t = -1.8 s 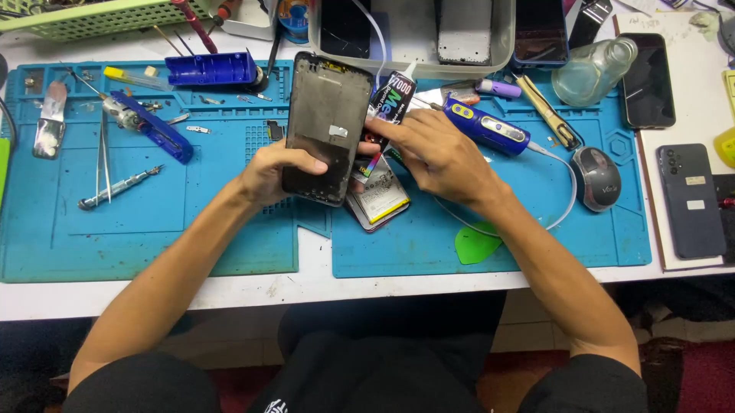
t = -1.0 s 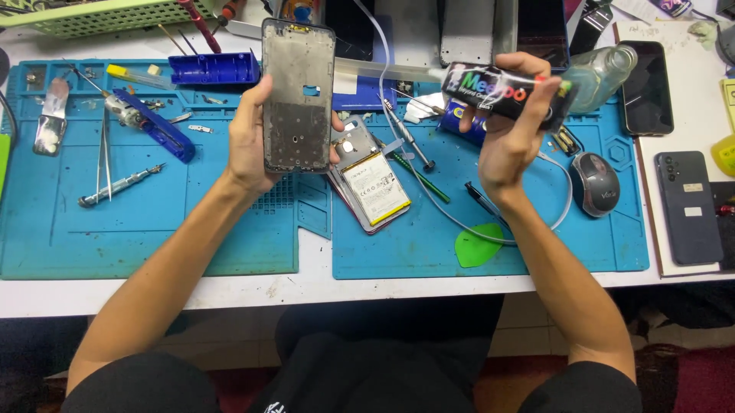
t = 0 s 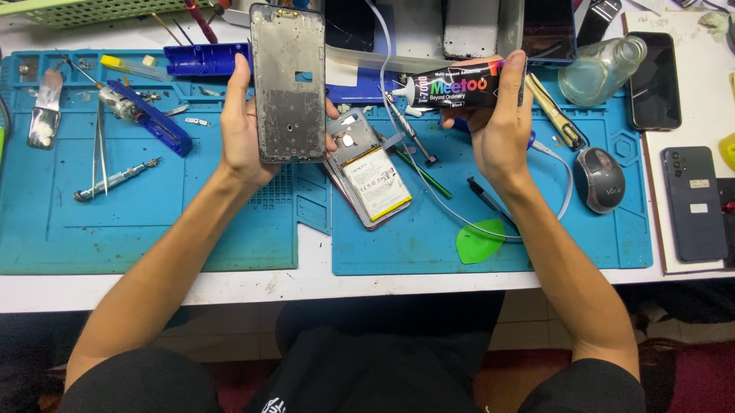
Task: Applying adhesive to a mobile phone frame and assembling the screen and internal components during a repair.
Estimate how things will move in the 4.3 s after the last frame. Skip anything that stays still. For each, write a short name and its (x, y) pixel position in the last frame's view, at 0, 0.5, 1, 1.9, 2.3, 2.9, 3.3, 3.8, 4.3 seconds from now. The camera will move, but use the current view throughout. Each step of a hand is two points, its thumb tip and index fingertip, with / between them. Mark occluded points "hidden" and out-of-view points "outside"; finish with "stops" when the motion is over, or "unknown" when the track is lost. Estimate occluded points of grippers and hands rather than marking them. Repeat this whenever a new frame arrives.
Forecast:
grey metal phone frame: (288, 84) (307, 94) (313, 114) (355, 147) (353, 148) (360, 158) (361, 160) stops
black T-7000 glue tube: (459, 86) (465, 78) (509, 49) (398, 150) (396, 137) (386, 143) (383, 145) stops
left hand: (242, 60)/(328, 85) (262, 71)/(336, 82) (295, 121)/(346, 82) (359, 183)/(366, 126) (345, 171)/(360, 95) (348, 186)/(364, 110) (347, 187)/(364, 116) (346, 184)/(368, 110) (347, 188)/(369, 111)
right hand: (516, 61)/(463, 70) (490, 63)/(461, 63) (531, 56)/(497, 50) (397, 157)/(383, 109) (416, 140)/(389, 98) (401, 149)/(380, 120) (396, 152)/(377, 123) (394, 154)/(374, 128) (394, 153)/(373, 128)

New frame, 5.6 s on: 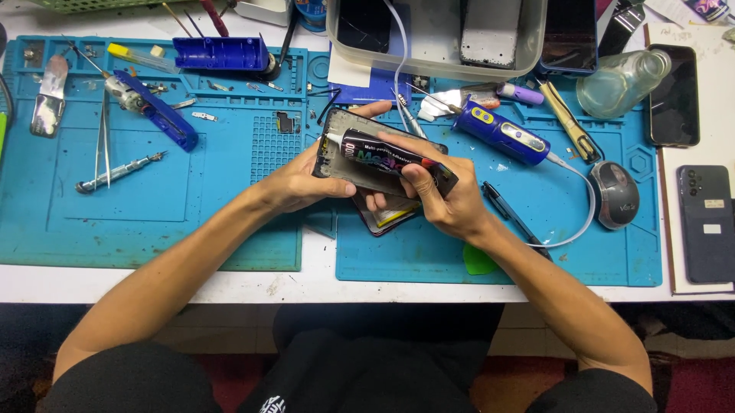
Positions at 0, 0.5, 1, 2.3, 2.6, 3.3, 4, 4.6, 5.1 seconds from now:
grey metal phone frame: (374, 168) (375, 169) (376, 168) (338, 129) (346, 139) stops
black T-7000 glue tube: (393, 161) (393, 161) (392, 163) (390, 160) (384, 158) (381, 159) (377, 168) (374, 169) (371, 174)
left hand: (357, 192)/(386, 99) (356, 196)/(383, 105) (355, 198)/(384, 107) (302, 90)/(376, 109) (319, 111)/(356, 119) (323, 110)/(360, 124) stops
right hand: (404, 159)/(385, 129) (405, 165)/(385, 137) (406, 164)/(385, 135) (400, 170)/(384, 136) (395, 162)/(376, 135) (396, 169)/(376, 145) (388, 171)/(367, 149) (387, 175)/(365, 150) (385, 181)/(361, 158)

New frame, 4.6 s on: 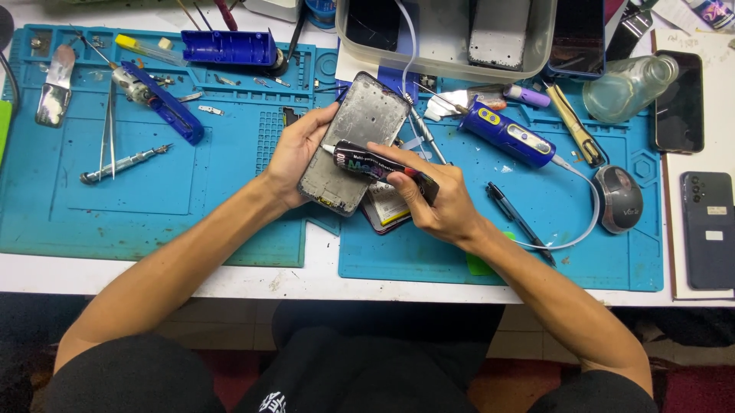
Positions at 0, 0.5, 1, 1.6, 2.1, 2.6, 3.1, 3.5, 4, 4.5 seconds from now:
black T-7000 glue tube: (381, 166) (378, 171) (373, 178) (368, 185) (360, 198) (363, 201) (361, 197) (365, 189) (364, 189) (371, 180)
left hand: (335, 104)/(369, 124) (332, 104)/(366, 124) (346, 96)/(384, 121) (340, 100)/(385, 118) (339, 99)/(388, 121) (339, 101)/(388, 122) (342, 100)/(389, 122) (342, 100)/(388, 117) stops
right hand: (393, 173)/(372, 148) (391, 179)/(369, 156) (390, 186)/(369, 164) (381, 193)/(358, 168) (374, 207)/(350, 183) (376, 208)/(350, 187) (375, 208)/(351, 183) (382, 201)/(359, 176) (382, 198)/(359, 174) (386, 187)/(364, 165)

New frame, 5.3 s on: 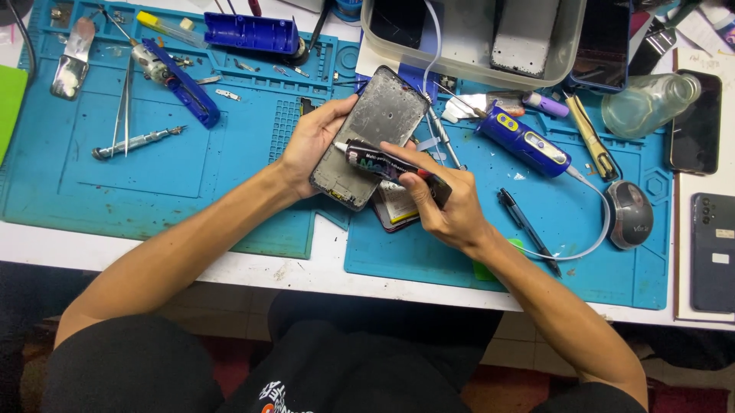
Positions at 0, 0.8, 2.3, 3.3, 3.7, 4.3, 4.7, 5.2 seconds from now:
grey metal phone frame: (370, 134) (361, 148) (362, 153) stops
black T-7000 glue tube: (393, 168) (428, 141) (430, 137) (431, 135) (431, 137) (438, 133) (435, 134) (440, 132)
left hand: (352, 96)/(383, 116) (360, 95)/(405, 129) (362, 101)/(407, 131) (362, 99)/(408, 131) stops
right hand: (409, 178)/(390, 154) (436, 146)/(415, 120) (439, 142)/(421, 112) (440, 142)/(421, 110) (440, 142)/(421, 111) (447, 137)/(429, 107) stops

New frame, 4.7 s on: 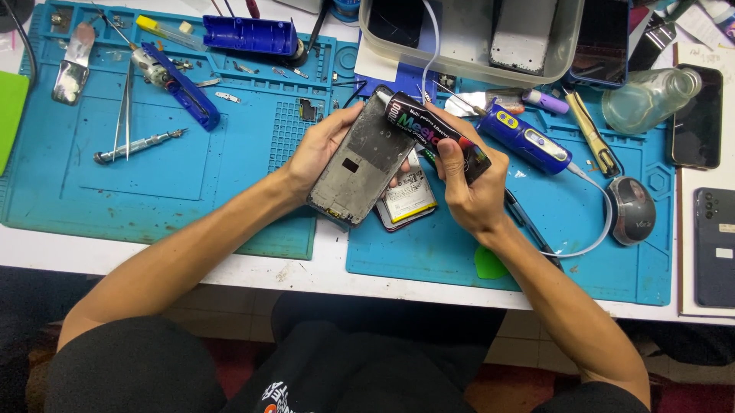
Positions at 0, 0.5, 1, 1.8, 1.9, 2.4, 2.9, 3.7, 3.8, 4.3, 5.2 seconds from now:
grey metal phone frame: (362, 155) (364, 156) (364, 155) (363, 152) (365, 155) (361, 139) (377, 143) (390, 142) stops
black T-7000 glue tube: (434, 133) (440, 131) (441, 130) (446, 131) (443, 131) (461, 127) (492, 108) (413, 151) (411, 154) (404, 158) (408, 153)
left hand: (365, 97)/(410, 131) (367, 98)/(412, 131) (366, 97)/(411, 131) (367, 93)/(410, 130) (369, 99)/(412, 133) (360, 84)/(400, 107) (322, 73)/(397, 98) (353, 94)/(409, 95) stops
right hand: (444, 139)/(425, 109) (448, 137)/(430, 107) (451, 136)/(432, 106) (455, 131)/(432, 132) (451, 135)/(431, 108) (468, 127)/(444, 158) (509, 119)/(488, 118) (424, 160)/(409, 127) (421, 163)/(405, 131) (416, 163)/(398, 135) (422, 161)/(405, 131)

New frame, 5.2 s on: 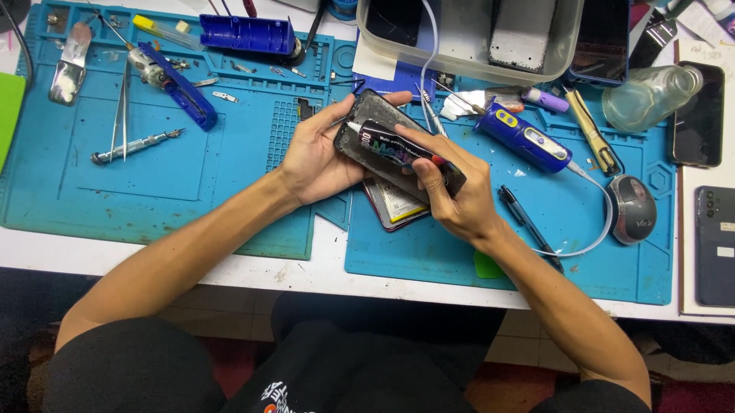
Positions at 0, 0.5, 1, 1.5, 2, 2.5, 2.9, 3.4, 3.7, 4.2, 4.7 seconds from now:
grey metal phone frame: (390, 145) (390, 148) (389, 152) (390, 153) (390, 153) (390, 152) (391, 151) (392, 151) (391, 149) (379, 119) (383, 194)
black T-7000 glue tube: (407, 153) (411, 150) (416, 149) (417, 145) (419, 144) (422, 138) (423, 139) (427, 136) (438, 131) (520, 90) (505, 94)
left hand: (350, 95)/(409, 92) (350, 96)/(407, 93) (350, 98)/(408, 97) (351, 98)/(410, 97) (352, 97)/(411, 96) (352, 98)/(412, 98) (353, 96)/(413, 99) (352, 99)/(406, 111) (349, 98)/(403, 110) (300, 66)/(358, 86) (364, 102)/(424, 129)
right hand: (421, 160)/(403, 130) (425, 154)/(406, 125) (429, 152)/(410, 124) (428, 150)/(411, 121) (431, 149)/(413, 118) (435, 145)/(419, 113) (436, 147)/(420, 115) (437, 143)/(422, 109) (452, 140)/(434, 104) (535, 129)/(548, 82) (530, 127)/(516, 75)

